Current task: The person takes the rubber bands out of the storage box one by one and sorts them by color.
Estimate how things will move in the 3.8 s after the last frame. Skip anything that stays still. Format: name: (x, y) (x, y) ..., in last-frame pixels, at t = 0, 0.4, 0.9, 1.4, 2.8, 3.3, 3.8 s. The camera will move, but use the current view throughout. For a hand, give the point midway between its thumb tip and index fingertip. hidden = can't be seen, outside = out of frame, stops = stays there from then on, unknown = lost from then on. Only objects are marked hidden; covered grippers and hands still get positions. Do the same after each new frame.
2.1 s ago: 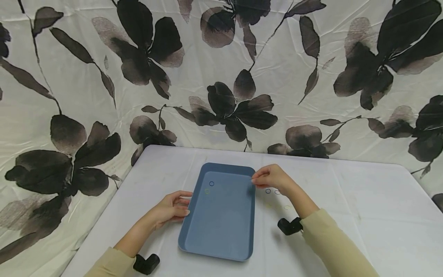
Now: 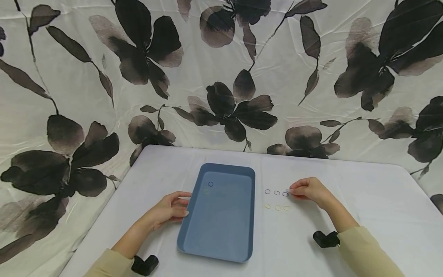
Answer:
right hand: (282, 190) (287, 192) (288, 193) (288, 194) (259, 169) (243, 171) (225, 179)

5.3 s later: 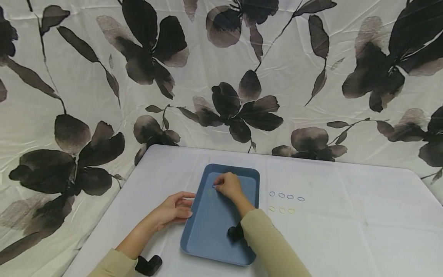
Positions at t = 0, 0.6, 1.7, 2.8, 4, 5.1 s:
blue rubber band: (215, 185) (215, 186) (221, 182) (242, 179) (274, 185) (300, 191)
right hand: (209, 184) (210, 186) (214, 180) (235, 175) (267, 181) (292, 187)

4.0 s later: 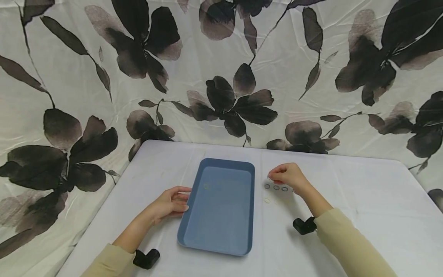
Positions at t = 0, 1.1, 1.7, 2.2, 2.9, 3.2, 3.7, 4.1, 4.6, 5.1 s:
blue rubber band: (269, 178) (294, 184) (302, 191) (303, 192) stops
right hand: (262, 175) (286, 181) (295, 189) (296, 191) (298, 190) (300, 190) (299, 185) (284, 172) (268, 166) (248, 166)

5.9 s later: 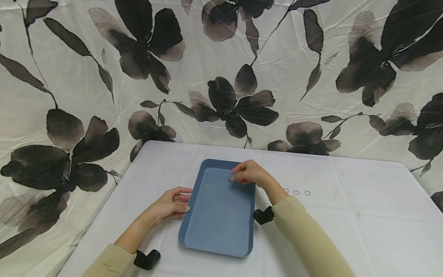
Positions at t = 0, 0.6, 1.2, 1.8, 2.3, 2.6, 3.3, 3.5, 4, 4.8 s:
yellow rubber band: (207, 187) (207, 187) (207, 187) (207, 188) (207, 190) (208, 187) (215, 186) (221, 183) (235, 180) (271, 184)
right hand: (226, 175) (211, 184) (201, 186) (202, 188) (202, 189) (205, 187) (210, 183) (214, 180) (230, 178) (265, 181)

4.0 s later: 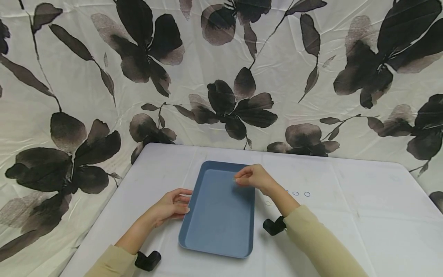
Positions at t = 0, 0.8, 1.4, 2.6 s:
yellow rubber band: (235, 181) (270, 185) (282, 192) (295, 206)
right hand: (230, 179) (264, 183) (277, 191) (289, 205)

